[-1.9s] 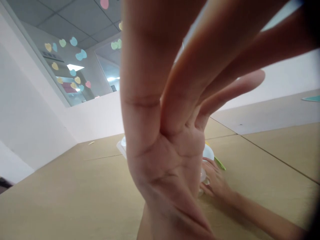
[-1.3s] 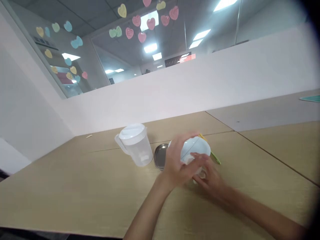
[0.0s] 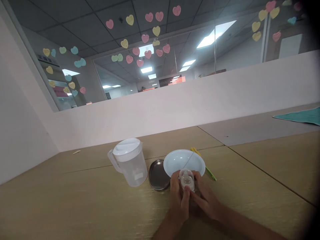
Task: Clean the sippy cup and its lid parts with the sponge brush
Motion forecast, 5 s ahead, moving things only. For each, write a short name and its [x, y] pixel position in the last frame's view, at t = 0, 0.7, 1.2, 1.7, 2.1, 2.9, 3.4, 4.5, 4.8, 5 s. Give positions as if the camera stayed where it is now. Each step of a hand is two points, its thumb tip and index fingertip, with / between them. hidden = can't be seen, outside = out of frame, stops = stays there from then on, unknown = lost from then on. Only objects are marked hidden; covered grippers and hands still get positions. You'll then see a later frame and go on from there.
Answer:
clear sippy cup with white handles: [188, 191] [189, 191] [189, 190] [191, 191] [192, 193] [194, 193] [196, 192] [193, 192] stops
clear dome cap: [186, 178] [188, 179] [188, 178] [190, 178] [192, 179] [199, 183] [213, 164] [185, 166] stops
white screw-on lid ring: [187, 185] [189, 185] [189, 185] [191, 186] [192, 187] [194, 187] [194, 186] [192, 184] stops
left hand: [186, 185]/[185, 173] [187, 186]/[186, 176] [187, 188]/[185, 178] [200, 198]/[190, 175] [198, 196]/[191, 176] [201, 197]/[194, 179] [205, 200]/[193, 178] [201, 197]/[191, 180] [196, 194]/[190, 180] [198, 194]/[190, 178]
right hand: [190, 188]/[187, 176] [190, 188]/[191, 183] [189, 188]/[189, 182] [192, 185]/[188, 171] [193, 186]/[190, 170] [200, 196]/[196, 172] [207, 169]/[207, 158] [197, 182]/[190, 175] [192, 189]/[187, 176] [198, 186]/[191, 168]

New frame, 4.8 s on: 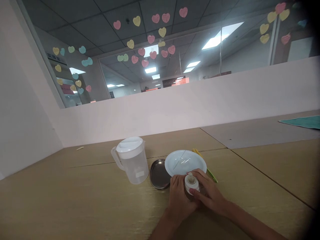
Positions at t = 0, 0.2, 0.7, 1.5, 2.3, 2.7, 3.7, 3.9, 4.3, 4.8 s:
white screw-on lid ring: [191, 183] [191, 183] [192, 183] [202, 171] [199, 168] [198, 167] [199, 165] stops
clear silicone nipple: [191, 178] [191, 178] [192, 179] [203, 172] [199, 169] [199, 168] [203, 167] stops
left hand: [196, 194]/[191, 180] [198, 194]/[191, 178] [195, 194]/[181, 168] [201, 197]/[182, 167] [204, 199]/[182, 168] stops
right hand: [193, 189]/[187, 176] [198, 186]/[192, 169] [196, 189]/[197, 170] [201, 178]/[206, 167] [195, 170]/[197, 163] [195, 170]/[195, 162] [197, 167]/[196, 160] [197, 168]/[198, 159] [199, 169]/[198, 163] [199, 168]/[200, 169]

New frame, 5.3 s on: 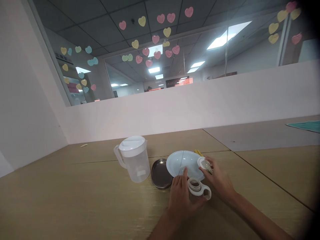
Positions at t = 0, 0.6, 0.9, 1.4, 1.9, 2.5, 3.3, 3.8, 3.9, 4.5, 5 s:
white screw-on lid ring: [202, 163] [202, 162] [203, 163] [203, 163] [206, 163] [201, 171] [201, 171] [200, 172] [200, 172] [189, 176] [189, 176]
translucent pitcher with white lid: [135, 159] [135, 159] [135, 159] [135, 159] [135, 159] [135, 157] [154, 156] [153, 156] [153, 156] [156, 155] [164, 162]
left hand: [206, 199]/[187, 168] [205, 199]/[188, 169] [206, 200]/[188, 169] [206, 199]/[189, 169] [209, 208]/[187, 169] [147, 164]/[124, 165] [153, 168]/[146, 157] [152, 167]/[144, 157] [152, 167]/[143, 157] [155, 167]/[143, 157] [160, 174]/[146, 161]
right hand: [202, 167]/[205, 159] [207, 170]/[200, 167] [204, 168]/[200, 158] [206, 169]/[201, 164] [208, 167]/[203, 156] [197, 172]/[198, 164] [198, 173]/[196, 166] [197, 172]/[196, 167] [197, 172]/[196, 167] [197, 172]/[197, 171] [199, 171]/[198, 169]

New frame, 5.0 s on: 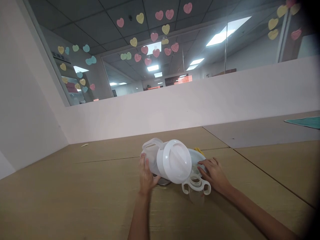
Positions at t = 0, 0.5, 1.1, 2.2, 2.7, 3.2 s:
translucent pitcher with white lid: [165, 160] [167, 162] [151, 152] [141, 153] [136, 155] [131, 156]
left hand: [161, 171]/[148, 159] [163, 172]/[149, 159] [156, 164]/[135, 157] [151, 164]/[130, 161] unknown

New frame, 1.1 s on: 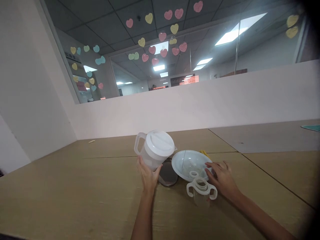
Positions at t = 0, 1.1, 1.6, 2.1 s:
translucent pitcher with white lid: [155, 151] [146, 152] [141, 154] [136, 155]
left hand: [160, 164]/[140, 155] [155, 163]/[134, 159] unknown

